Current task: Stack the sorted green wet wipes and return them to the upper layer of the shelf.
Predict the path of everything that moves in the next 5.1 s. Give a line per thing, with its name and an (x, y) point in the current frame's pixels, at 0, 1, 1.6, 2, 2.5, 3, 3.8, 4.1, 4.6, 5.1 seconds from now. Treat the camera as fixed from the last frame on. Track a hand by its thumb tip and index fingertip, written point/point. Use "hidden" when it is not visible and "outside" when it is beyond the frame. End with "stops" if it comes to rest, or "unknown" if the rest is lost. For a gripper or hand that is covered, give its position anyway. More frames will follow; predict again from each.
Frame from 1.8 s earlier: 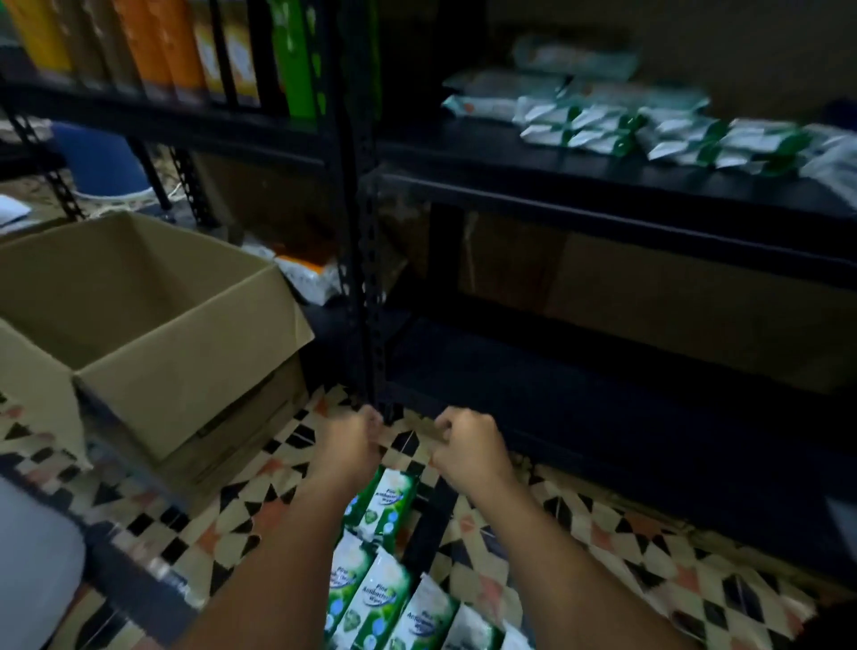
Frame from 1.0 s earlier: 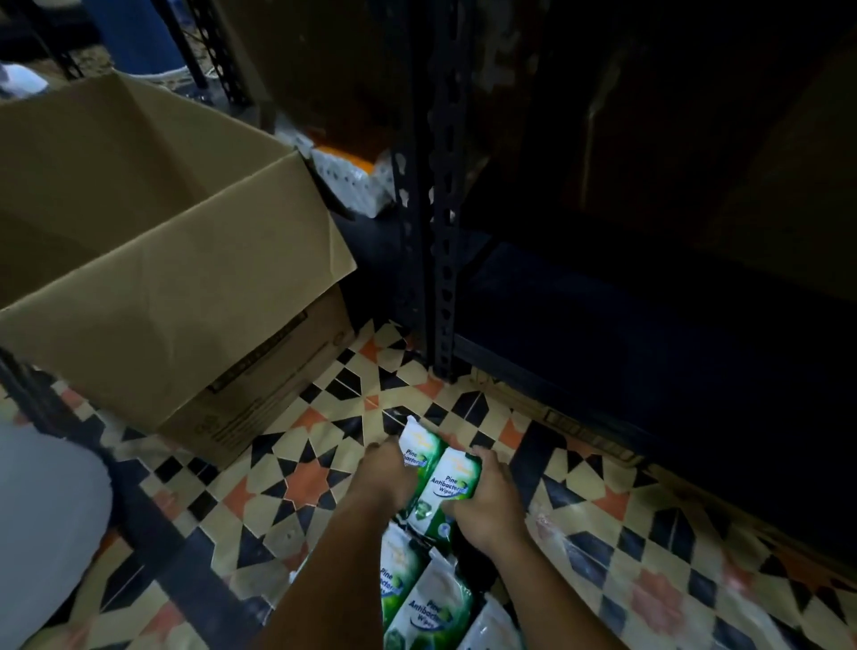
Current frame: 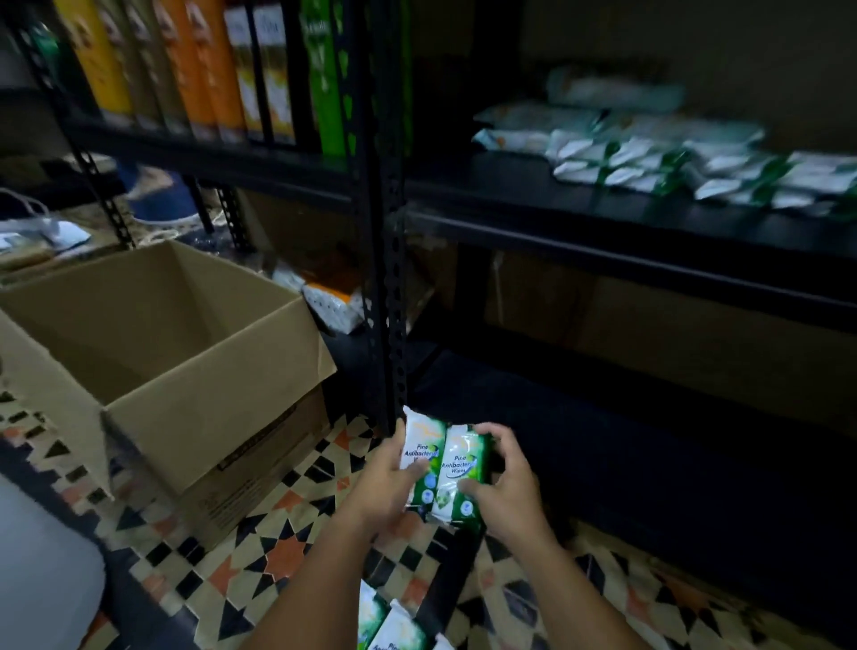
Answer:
green wet wipe packs: (443, 468) (516, 79) (494, 130) (495, 136) (490, 130) (507, 122) (495, 119) stops
left hand: (428, 455)/(424, 422) (499, 81)/(489, 46) (461, 112)/(460, 112) (466, 163)/(493, 129) (480, 158)/(479, 114) (464, 162)/(486, 134) (463, 155)/(473, 128) (464, 127)/(471, 124) (462, 129)/(468, 119) (473, 123)/(476, 119)
right hand: (462, 492)/(470, 429) (536, 105)/(546, 45) (519, 124)/(523, 137) (511, 155)/(512, 122) (505, 155)/(524, 118) (520, 161)/(530, 125) (502, 147)/(512, 141) (503, 149)/(513, 116) (516, 150)/(510, 131) (514, 148)/(505, 129)

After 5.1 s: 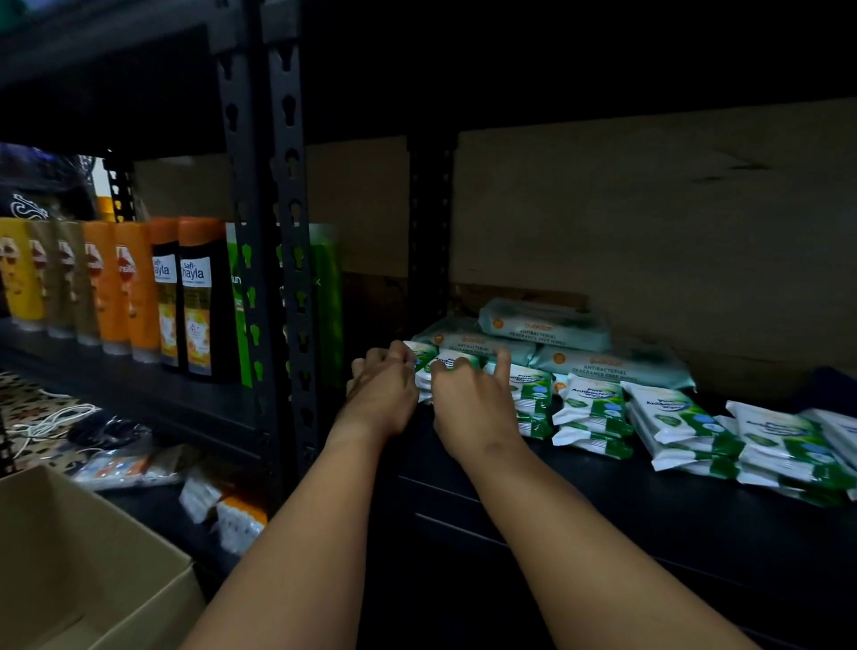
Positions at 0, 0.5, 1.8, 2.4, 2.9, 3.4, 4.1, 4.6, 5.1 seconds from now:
green wet wipe packs: hidden hidden hidden outside outside outside (405, 616) (422, 451) (419, 455)
left hand: (406, 365)/(410, 356) (409, 361)/(411, 359) outside outside outside outside (373, 597)/(369, 493) (383, 412)/(370, 385) (387, 390)/(361, 415)
right hand: (450, 397)/(439, 374) (452, 400)/(441, 367) outside/(438, 628) outside outside outside (427, 607)/(458, 524) (446, 412)/(476, 400) (411, 476)/(447, 408)

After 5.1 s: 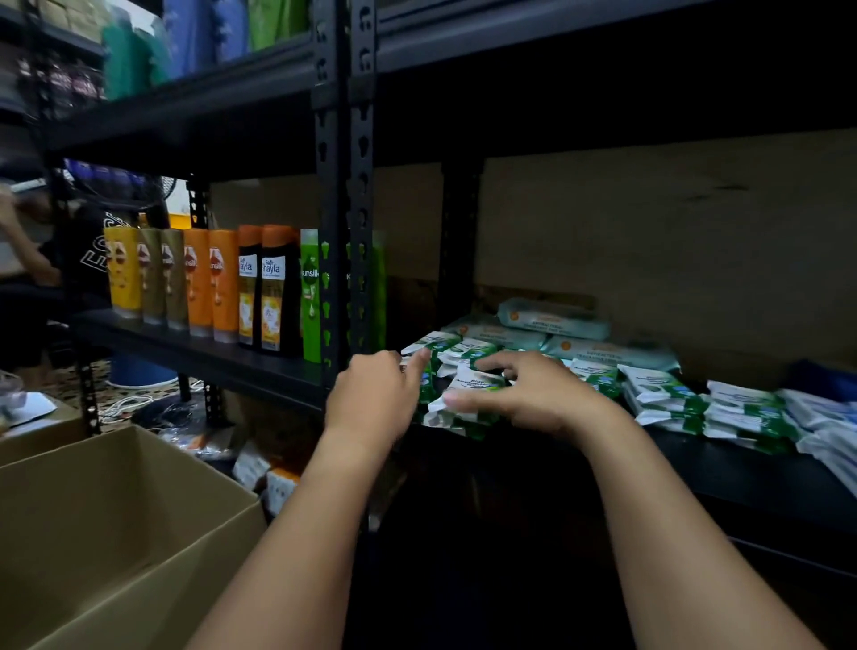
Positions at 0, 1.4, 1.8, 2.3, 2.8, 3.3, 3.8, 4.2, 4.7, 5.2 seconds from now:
green wet wipe packs: (449, 395) (424, 387) stops
green wet wipe packs: outside outside outside outside outside outside outside (583, 523) (591, 421) (600, 429)
left hand: (426, 349)/(404, 372) (389, 411)/(403, 364) outside outside outside outside outside (531, 504)/(549, 434) (550, 387)/(526, 364) (570, 419)/(558, 390)
right hand: (444, 396)/(470, 366) (445, 437)/(481, 372) outside/(474, 649) outside outside outside outside (606, 505)/(593, 421) (628, 401)/(643, 375) (616, 445)/(637, 392)

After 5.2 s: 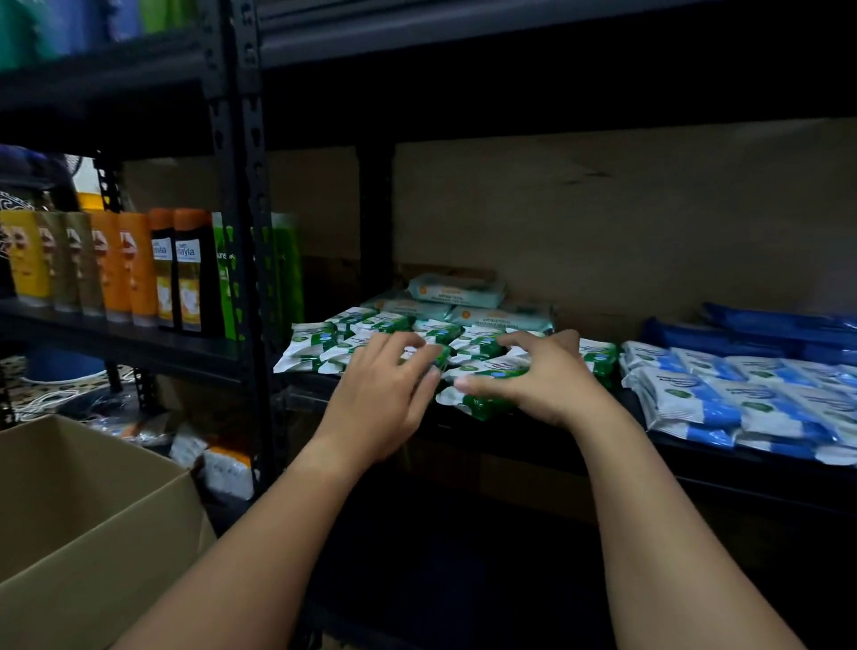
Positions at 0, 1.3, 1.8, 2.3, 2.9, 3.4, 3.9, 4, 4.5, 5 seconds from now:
green wet wipe packs: (455, 375) (426, 369) stops
green wet wipe packs: outside outside outside outside outside (573, 582) (589, 401) (585, 396) (584, 392) (576, 394)
left hand: (433, 370)/(431, 348) (405, 518)/(423, 475) outside outside outside (548, 544)/(512, 502) (569, 365)/(542, 356) (558, 358)/(538, 357) (568, 353)/(535, 389) (540, 412)/(568, 367)
right hand: (457, 384)/(492, 346) (431, 514)/(445, 478) outside outside outside outside/(590, 522) (595, 461)/(604, 376) (595, 450)/(600, 376) (600, 438)/(605, 373) (596, 420)/(601, 373)

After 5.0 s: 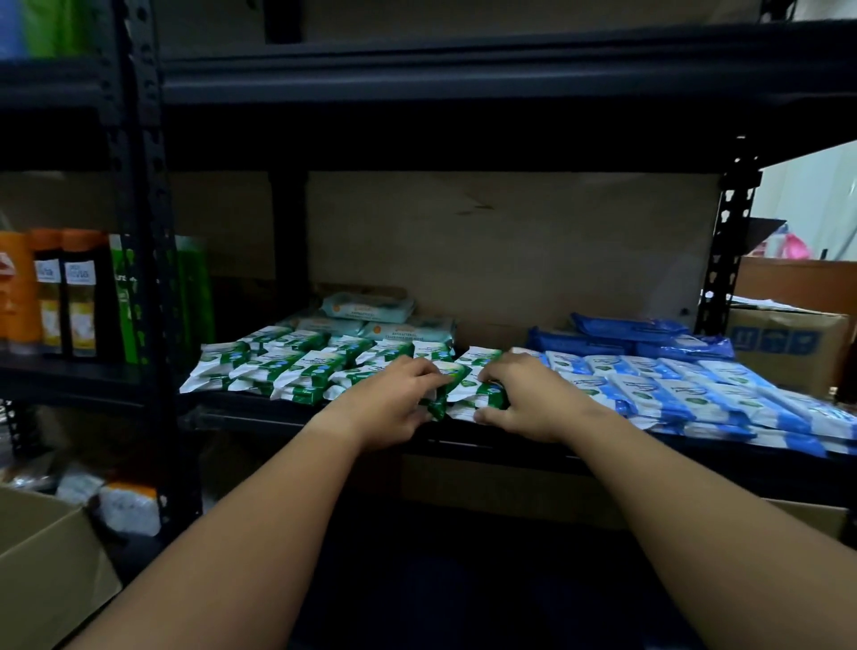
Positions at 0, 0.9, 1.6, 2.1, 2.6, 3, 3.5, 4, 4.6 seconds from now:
green wet wipe packs: (285, 339) hidden (280, 332) (281, 332) (279, 333) (270, 317) (270, 309) stops
left hand: (430, 410)/(452, 370) (267, 331)/(285, 309) (265, 334)/(264, 335) (261, 334)/(266, 327) (262, 332)/(265, 332) (244, 327)/(264, 304) (217, 381)/(245, 350) (217, 360)/(268, 337) (248, 333)/(243, 333)
right hand: (472, 412)/(480, 374) (351, 337)/(363, 330) (296, 333)/(307, 332) (295, 336)/(303, 335) (290, 338)/(301, 340) (260, 314)/(296, 321) (255, 386)/(272, 340) (254, 383)/(273, 348) (236, 383)/(258, 345)

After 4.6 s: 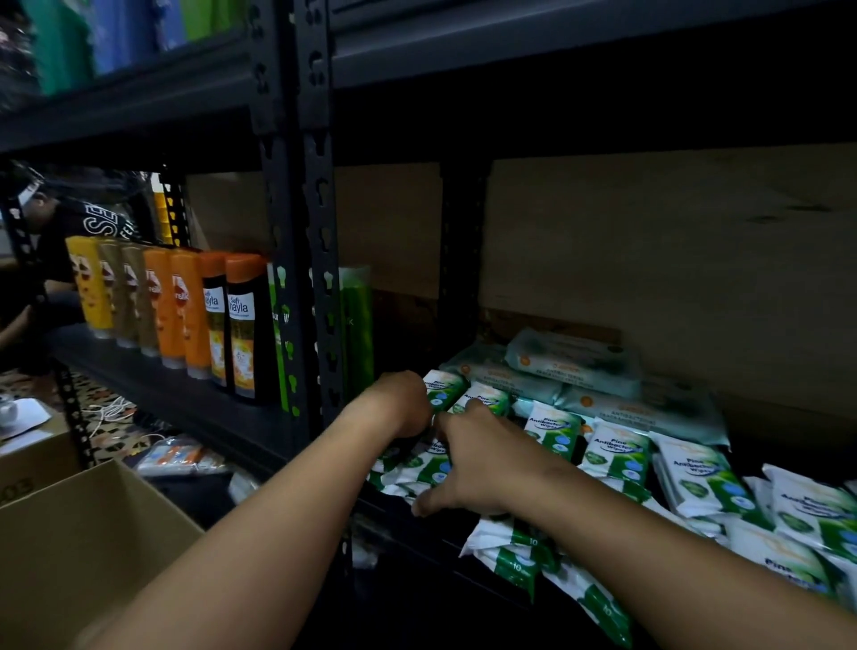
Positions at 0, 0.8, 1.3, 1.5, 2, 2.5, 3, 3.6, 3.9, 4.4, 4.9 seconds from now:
green wet wipe packs: (410, 466) (418, 456) (413, 471) (413, 471) (413, 471) (402, 470) (409, 465) (413, 459) (396, 441) stops
left hand: (418, 405)/(409, 397) (410, 429)/(408, 400) (415, 389)/(415, 389) (429, 383)/(418, 390) (441, 401)/(417, 403) (433, 394)/(400, 392) (465, 399)/(456, 388) (452, 418)/(456, 413) (495, 392)/(501, 382) (578, 448)/(552, 434) (515, 432)/(525, 427)
right hand: (411, 512)/(434, 433) (382, 483)/(428, 417) (429, 441)/(475, 374) (418, 464)/(441, 416) (422, 450)/(438, 419) (392, 504)/(437, 365) (388, 502)/(462, 389) (386, 498)/(426, 432) (482, 461)/(527, 395) (610, 456)/(632, 465) (591, 470)/(593, 462)

